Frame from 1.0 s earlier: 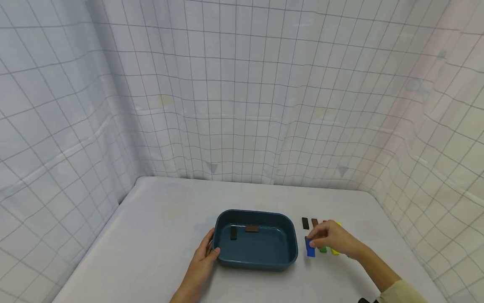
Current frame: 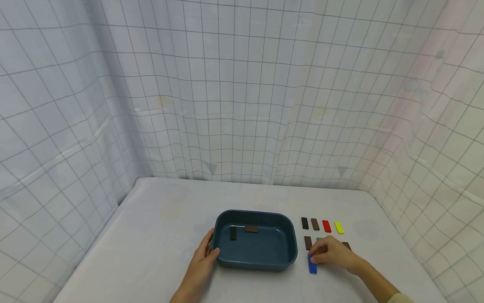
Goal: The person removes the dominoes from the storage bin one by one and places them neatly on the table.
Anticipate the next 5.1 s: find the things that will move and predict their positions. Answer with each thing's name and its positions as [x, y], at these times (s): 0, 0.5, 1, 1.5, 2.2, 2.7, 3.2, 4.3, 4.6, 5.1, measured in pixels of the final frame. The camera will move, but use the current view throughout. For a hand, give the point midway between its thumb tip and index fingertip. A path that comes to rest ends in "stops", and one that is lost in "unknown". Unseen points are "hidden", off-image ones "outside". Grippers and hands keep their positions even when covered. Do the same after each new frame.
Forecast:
brown domino: [251, 229] [251, 229] [251, 229] [251, 229] [251, 229] [251, 229] [251, 229] [252, 230] [252, 228] [256, 218]
right hand: [301, 257] [301, 259] [301, 259] [299, 245] [280, 232] [261, 231] [247, 232] [241, 234] [240, 233] [243, 221]

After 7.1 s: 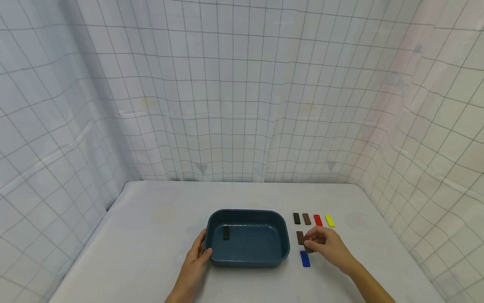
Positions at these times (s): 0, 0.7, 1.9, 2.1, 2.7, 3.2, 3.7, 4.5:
brown domino: [309, 246] [316, 253] [319, 259] stops
right hand: [296, 239] [304, 248] [308, 253] [308, 254] [308, 254] [307, 249] [302, 246] [295, 238]

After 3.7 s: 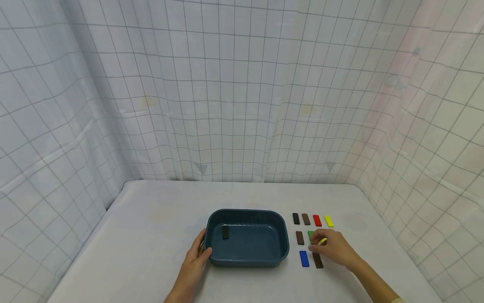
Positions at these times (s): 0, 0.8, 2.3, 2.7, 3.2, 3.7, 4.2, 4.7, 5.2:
right hand: [301, 245] [294, 238] [256, 223] [242, 227] [230, 230] [219, 231] [218, 234] [217, 235] [223, 226]

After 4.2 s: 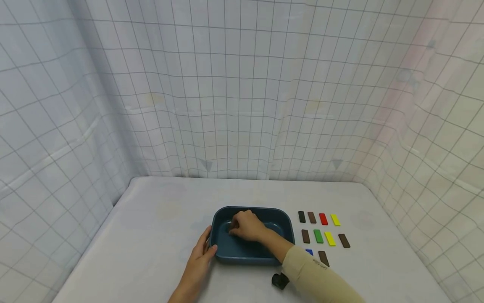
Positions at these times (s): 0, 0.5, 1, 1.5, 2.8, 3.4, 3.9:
black domino: [231, 228] [227, 230] [235, 222] [253, 219] [306, 229] [331, 246] hidden
right hand: [223, 231] [221, 232] [227, 224] [244, 218] [299, 229] [322, 244] unknown

